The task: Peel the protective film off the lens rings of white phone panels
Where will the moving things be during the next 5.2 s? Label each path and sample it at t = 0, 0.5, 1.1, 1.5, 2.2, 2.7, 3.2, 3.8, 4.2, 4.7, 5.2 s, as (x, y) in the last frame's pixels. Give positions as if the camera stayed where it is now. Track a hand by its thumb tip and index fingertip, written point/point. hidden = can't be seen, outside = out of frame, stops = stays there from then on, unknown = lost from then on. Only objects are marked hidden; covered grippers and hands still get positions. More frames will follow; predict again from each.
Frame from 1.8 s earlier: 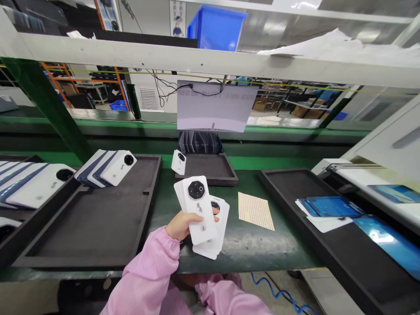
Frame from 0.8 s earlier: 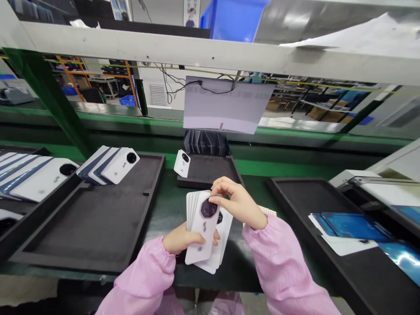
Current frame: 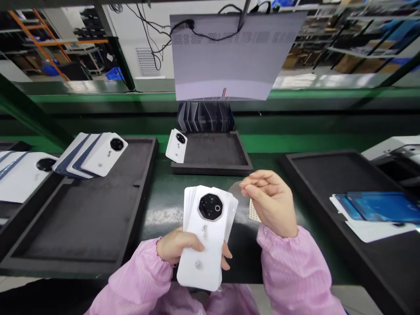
fanned bunch of white phone panels: (201, 238) (205, 236) (204, 236) (205, 235) (200, 233) (192, 217) (198, 226) (200, 226) (199, 228) (202, 231) (204, 233)
white phone panel: (205, 238) (208, 235) (207, 235) (208, 234) (219, 213) (251, 183) (228, 233) (228, 233) (228, 233) (228, 233) hidden
white phone panel: hidden hidden hidden hidden (199, 230) (196, 218) (202, 226) (203, 225) (202, 227) (206, 229) (209, 232)
clear lens protective film: (237, 190) (216, 206) (215, 206) (215, 206) (230, 188) (268, 172) hidden hidden hidden hidden hidden
clear lens protective film: hidden hidden hidden hidden hidden (195, 184) (208, 197) (214, 201) (224, 200) (236, 199) (220, 206)
left hand: (202, 252)/(230, 254) (206, 249)/(232, 250) (206, 248)/(230, 246) (206, 247)/(230, 247) (210, 245)/(229, 231) (196, 227)/(212, 209) (206, 237)/(219, 219) (205, 240)/(218, 226) (203, 243)/(226, 234) (205, 247)/(228, 235) (208, 250)/(229, 237)
right hand: (247, 186)/(252, 178) (231, 197)/(235, 189) (227, 198)/(229, 189) (224, 198)/(225, 190) (227, 189)/(228, 181) (260, 171)/(261, 168) (225, 188)/(225, 181) (225, 212)/(227, 218) (269, 208)/(273, 196) (247, 193)/(255, 183) (232, 199)/(237, 187)

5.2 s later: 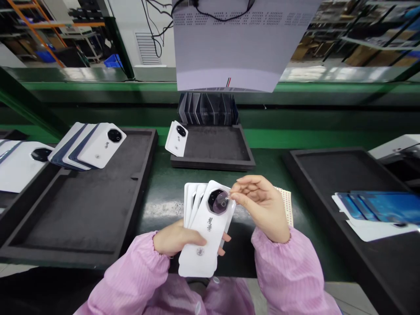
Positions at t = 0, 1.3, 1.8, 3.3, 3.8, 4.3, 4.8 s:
fanned bunch of white phone panels: (202, 228) (200, 229) (190, 217) (203, 229) (196, 221) (200, 227) (202, 228)
white phone panel: (207, 228) (211, 224) (217, 219) (227, 221) stops
white phone panel: hidden hidden (194, 221) (206, 230) (198, 221) (202, 227) (204, 229)
clear lens protective film: hidden hidden (193, 188) (216, 210) (233, 265) (223, 199) (213, 205)
left hand: (206, 246)/(227, 233) (209, 243)/(226, 229) (194, 222)/(214, 216) (208, 243)/(222, 238) (200, 225)/(213, 230) (204, 235)/(224, 241) (208, 238)/(224, 242)
right hand: (232, 195)/(238, 184) (223, 192)/(221, 185) (221, 190)/(224, 187) (222, 200)/(225, 199) (235, 245)/(243, 245) (239, 195)/(244, 189) (226, 201)/(228, 191)

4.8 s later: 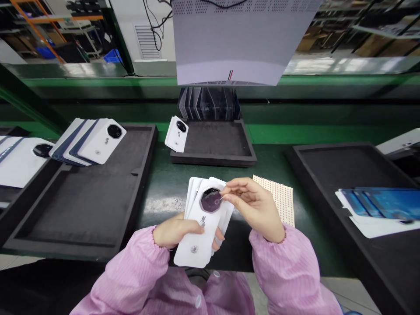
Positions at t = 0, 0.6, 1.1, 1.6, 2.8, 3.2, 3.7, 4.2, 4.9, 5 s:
fanned bunch of white phone panels: (200, 222) (201, 222) (179, 212) (198, 224) (194, 227) (195, 229) stops
white phone panel: (201, 223) (202, 222) (239, 188) (222, 214) stops
white phone panel: hidden hidden (179, 216) (199, 227) (194, 227) (195, 228) (197, 229) stops
clear lens protective film: (211, 200) (211, 200) (257, 174) hidden hidden hidden hidden hidden hidden hidden
clear lens protective film: hidden hidden (178, 182) (208, 202) (236, 212) (235, 209) (233, 207) (213, 203) (210, 205) (210, 204)
left hand: (206, 232)/(222, 236) (208, 231)/(224, 233) (188, 221)/(210, 200) (206, 234)/(217, 237) (198, 233)/(225, 215) (199, 236)/(227, 219) (200, 240)/(226, 222) (203, 239)/(222, 237) (204, 239)/(223, 241) (205, 239)/(223, 241)
right hand: (225, 196)/(227, 186) (217, 199)/(219, 184) (256, 172)/(256, 167) (218, 193)/(219, 189) (246, 197)/(248, 194) (241, 192)/(243, 191) (241, 191)/(243, 190) (226, 198)/(225, 198) (220, 198)/(218, 200) (217, 200)/(216, 192)

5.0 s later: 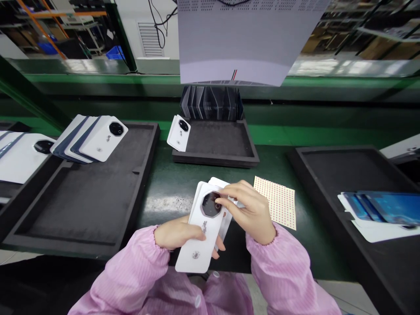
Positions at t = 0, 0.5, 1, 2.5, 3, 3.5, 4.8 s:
fanned bunch of white phone panels: (199, 227) (193, 221) (196, 223) (198, 227) (201, 228) (201, 228) (211, 214)
stack of white phone panels: (225, 223) (225, 223) (225, 223) (225, 223) (225, 223) (225, 223) (216, 228)
white phone panel: (202, 228) (258, 179) (223, 219) (223, 219) (223, 219) (223, 219) hidden
clear lens protective film: (212, 205) (281, 172) (219, 197) hidden hidden hidden hidden
clear lens protective film: hidden (197, 193) (203, 197) (231, 203) (213, 205) (211, 206) (213, 192)
left hand: (207, 239)/(224, 242) (197, 233)/(219, 215) (202, 236)/(220, 224) (204, 237)/(224, 248) (208, 240)/(226, 247) (209, 240)/(225, 245) (217, 251)/(202, 209)
right hand: (219, 200)/(218, 192) (280, 171)/(278, 167) (225, 187)/(224, 182) (246, 195)/(250, 192) (229, 201)/(227, 199) (224, 202)/(220, 199) (216, 193)/(224, 179)

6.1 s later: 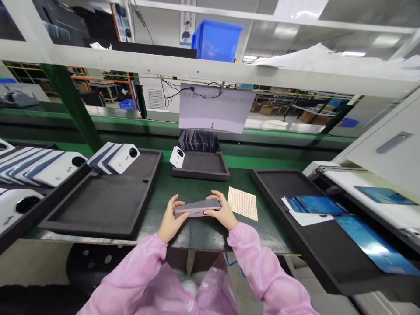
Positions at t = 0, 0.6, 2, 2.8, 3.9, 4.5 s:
stack of white phone panels: (197, 209) (196, 217) (127, 169) (122, 157) (126, 152) (128, 157)
left hand: (187, 212)/(180, 197) (181, 222)/(183, 215) (123, 179)/(129, 167) (123, 154)/(125, 154) (130, 147)/(128, 147) (135, 159)/(128, 151)
right hand: (205, 214)/(210, 194) (203, 220)/(208, 207) (143, 169)/(144, 169) (127, 167)/(128, 164) (131, 188)/(127, 190) (137, 184)/(137, 183)

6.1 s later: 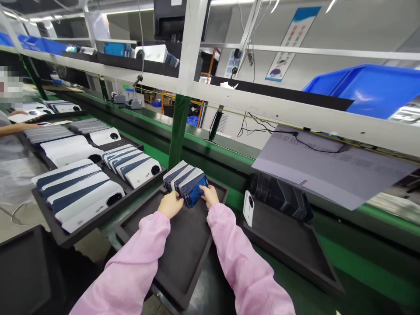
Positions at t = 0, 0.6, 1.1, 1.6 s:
left hand: (183, 198)/(180, 195) (192, 200)/(188, 197) (189, 203)/(185, 198) (185, 200)/(182, 196)
right hand: (203, 183)/(203, 182) (199, 181)/(200, 180) (191, 187)/(203, 180) (186, 196)/(202, 180)

